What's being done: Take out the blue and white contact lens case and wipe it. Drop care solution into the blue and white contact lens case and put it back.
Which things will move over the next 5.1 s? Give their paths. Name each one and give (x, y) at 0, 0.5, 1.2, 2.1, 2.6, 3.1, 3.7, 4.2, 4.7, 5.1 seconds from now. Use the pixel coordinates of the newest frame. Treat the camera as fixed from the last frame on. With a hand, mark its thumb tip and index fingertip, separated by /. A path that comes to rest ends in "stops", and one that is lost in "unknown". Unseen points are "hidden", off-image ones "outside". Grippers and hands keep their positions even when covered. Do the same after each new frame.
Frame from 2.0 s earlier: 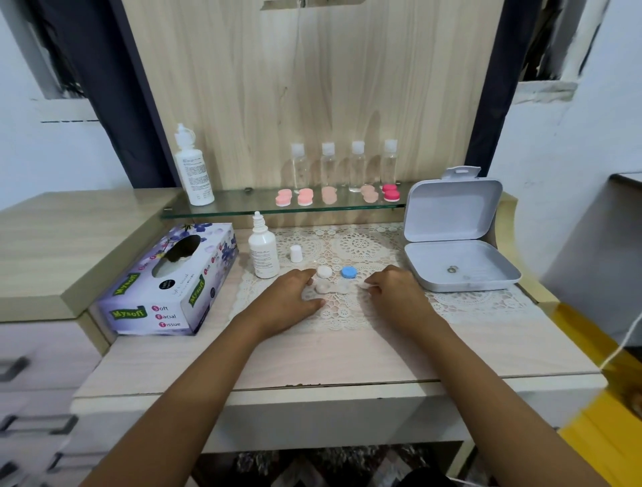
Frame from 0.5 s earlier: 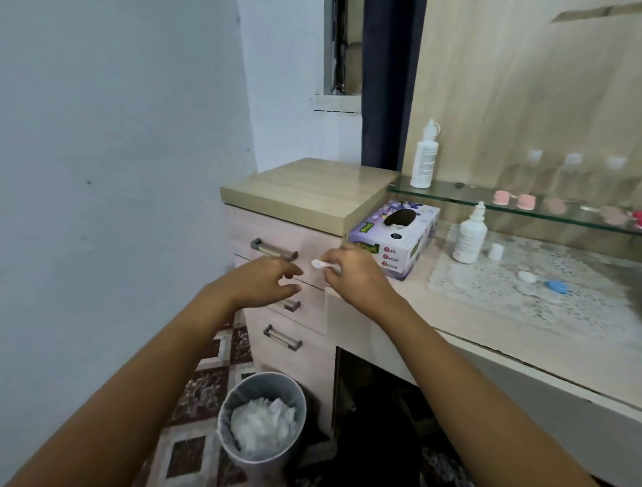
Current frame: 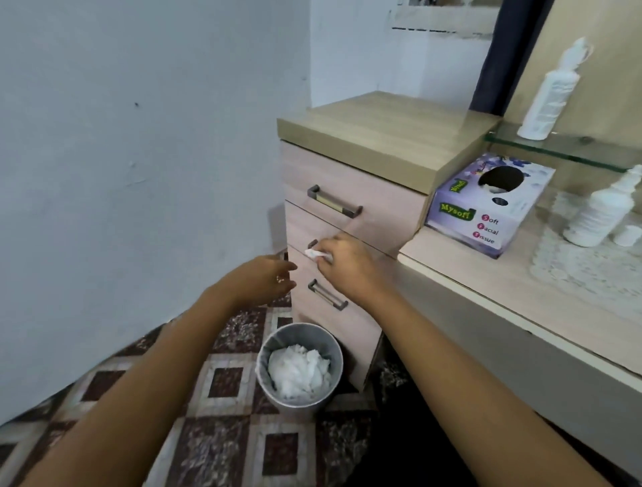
small crumpled white tissue: (316, 254) (306, 304) hidden hidden hidden hidden hidden hidden hidden hidden
left hand: (295, 280)/(297, 265) (287, 319)/(288, 306) (287, 347)/(287, 332) (288, 285)/(290, 267) (328, 231)/(330, 204) (498, 233)/(503, 200) outside outside outside (638, 222)/(580, 186)
right hand: (320, 252)/(314, 243) (308, 305)/(303, 299) (306, 333)/(306, 321) (308, 282)/(306, 269) (356, 223)/(351, 206) (536, 234)/(525, 207) outside outside outside outside

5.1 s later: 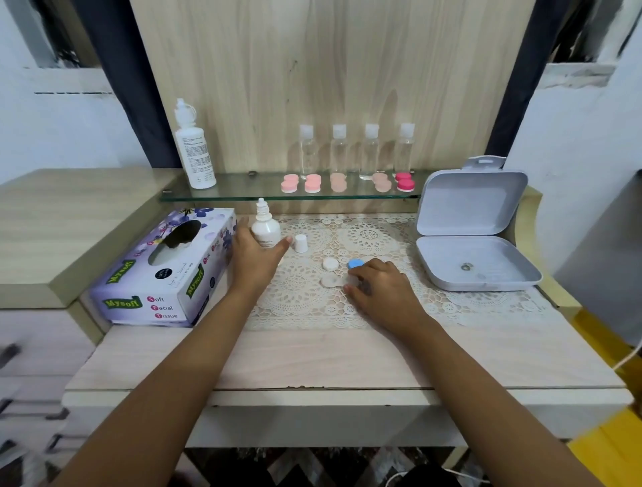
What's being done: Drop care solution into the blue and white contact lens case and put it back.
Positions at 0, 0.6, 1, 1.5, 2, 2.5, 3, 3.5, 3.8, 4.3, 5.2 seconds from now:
small white dropper bottle: (266, 231) (290, 242) (296, 259) (302, 263) (303, 263) (303, 262) (303, 263) (316, 262) (321, 263) stops
left hand: (293, 235)/(253, 218) (299, 255)/(290, 228) (290, 277)/(290, 247) (281, 278)/(293, 249) (279, 274)/(296, 248) (277, 269)/(296, 245) (281, 274)/(296, 246) (297, 274)/(308, 246) (302, 274)/(314, 246) (301, 272)/(316, 246) (305, 277)/(314, 247)

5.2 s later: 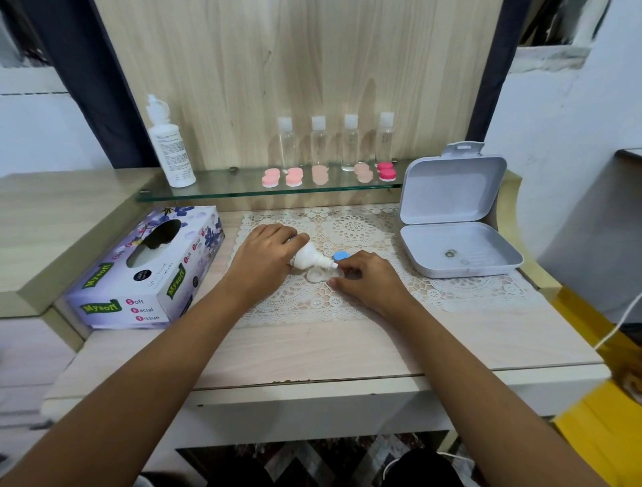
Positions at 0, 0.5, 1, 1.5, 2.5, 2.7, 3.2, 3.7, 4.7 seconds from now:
small white dropper bottle: (306, 256) (287, 239) (247, 231) stops
white lens case cap: (315, 257) (315, 257) (315, 257) (315, 257) (314, 256) (315, 253) (313, 271) stops
left hand: (290, 272)/(298, 241) (295, 256)/(287, 226) (269, 236)/(245, 224) (268, 233)/(218, 206) (319, 260)/(316, 249) (322, 254)/(318, 247) (319, 275)/(317, 265) (324, 276)/(315, 269) (324, 275)/(313, 270)

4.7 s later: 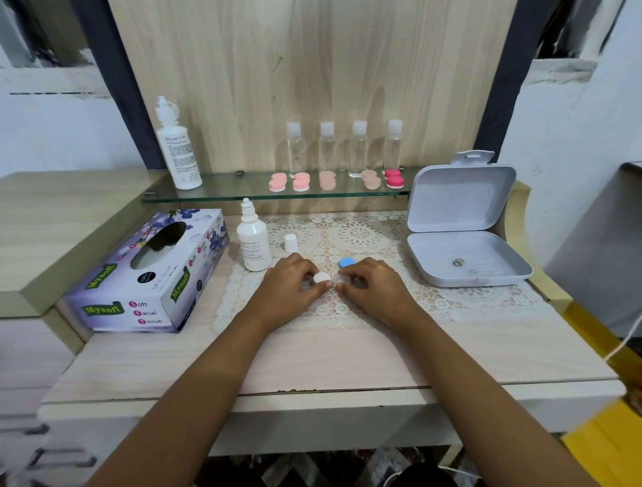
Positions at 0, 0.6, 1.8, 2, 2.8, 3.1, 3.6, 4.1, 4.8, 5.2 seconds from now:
blue lens case cap: (346, 262) (346, 262) (346, 262) (346, 262) (346, 262) (346, 264) (343, 264) (336, 279) stops
left hand: (331, 281)/(319, 276) (330, 283)/(324, 259) (332, 286)/(322, 268) (328, 284)/(323, 276) stops
right hand: (336, 280)/(336, 272) (336, 281)/(336, 273) (336, 280)/(336, 275) (337, 280)/(337, 273) (358, 262)/(356, 254) (356, 270)/(341, 254) (342, 264)/(338, 253) (339, 282)/(330, 272) (325, 285)/(339, 274) (341, 282)/(336, 274)

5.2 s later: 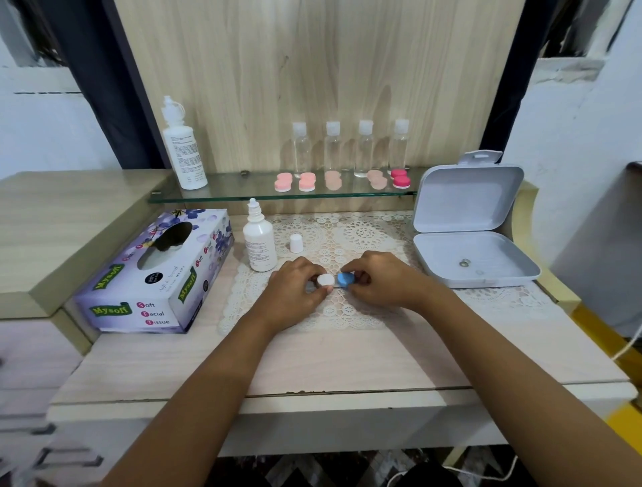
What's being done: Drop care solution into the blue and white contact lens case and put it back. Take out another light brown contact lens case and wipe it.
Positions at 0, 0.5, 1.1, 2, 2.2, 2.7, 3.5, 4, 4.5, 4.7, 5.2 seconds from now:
clear base of the blue and white lens case: (335, 282) (335, 282) (335, 282) (333, 277) (326, 265) (356, 180) (359, 181) hidden hidden hidden (353, 182)
white lens case cap: (326, 279) (326, 280) (326, 279) (324, 276) (318, 266) (354, 183) (359, 183) hidden hidden hidden (356, 183)
blue lens case cap: (344, 278) (344, 279) (344, 278) (340, 270) (332, 258) (357, 171) (357, 175) hidden hidden hidden (350, 176)
light brown contact lens case: (377, 179) (377, 179) (377, 179) (377, 179) (377, 179) (377, 179) (377, 179) (377, 179) (380, 178) (381, 178) (358, 199)
light brown lens case cap: (378, 182) (378, 182) (378, 182) (378, 182) (378, 182) (378, 182) (378, 182) (378, 182) (381, 181) (383, 181) (353, 203)
left hand: (331, 285)/(329, 276) (332, 285)/(329, 276) (332, 285)/(329, 276) (327, 282)/(327, 273) (324, 271)/(320, 263) (362, 182)/(349, 180) (362, 179)/(342, 180) (366, 173)/(348, 167) (389, 181)/(365, 180) (386, 178)/(367, 179) (358, 208)/(352, 205)
right hand: (348, 283)/(342, 274) (343, 279)/(337, 272) (340, 284)/(339, 271) (343, 283)/(347, 261) (345, 283)/(355, 279) (346, 282)/(362, 289) stops

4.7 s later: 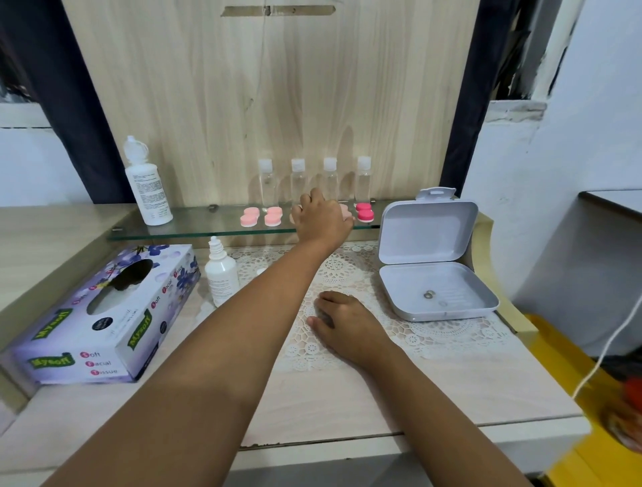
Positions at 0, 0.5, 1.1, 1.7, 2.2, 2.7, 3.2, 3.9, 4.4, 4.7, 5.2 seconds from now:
light brown contact lens case: (345, 212) (319, 235) (299, 310) (301, 315) stops
light brown lens case cap: (347, 215) (315, 239) (289, 312) (291, 315) (291, 316) (291, 316) (293, 314) (290, 314) (289, 311) (279, 296) (289, 293)
left hand: (349, 212)/(332, 213) (320, 244)/(315, 241) (288, 322)/(296, 311) (298, 321)/(298, 307) (297, 320)/(295, 304) (299, 320)/(294, 310) (300, 318)/(294, 312) (302, 321)/(296, 305) (297, 317)/(290, 308) (283, 297)/(283, 286) (290, 295)/(291, 281)
right hand: (311, 315)/(327, 322) (312, 316)/(331, 324) (315, 313)/(317, 309) (305, 317)/(310, 310) stops

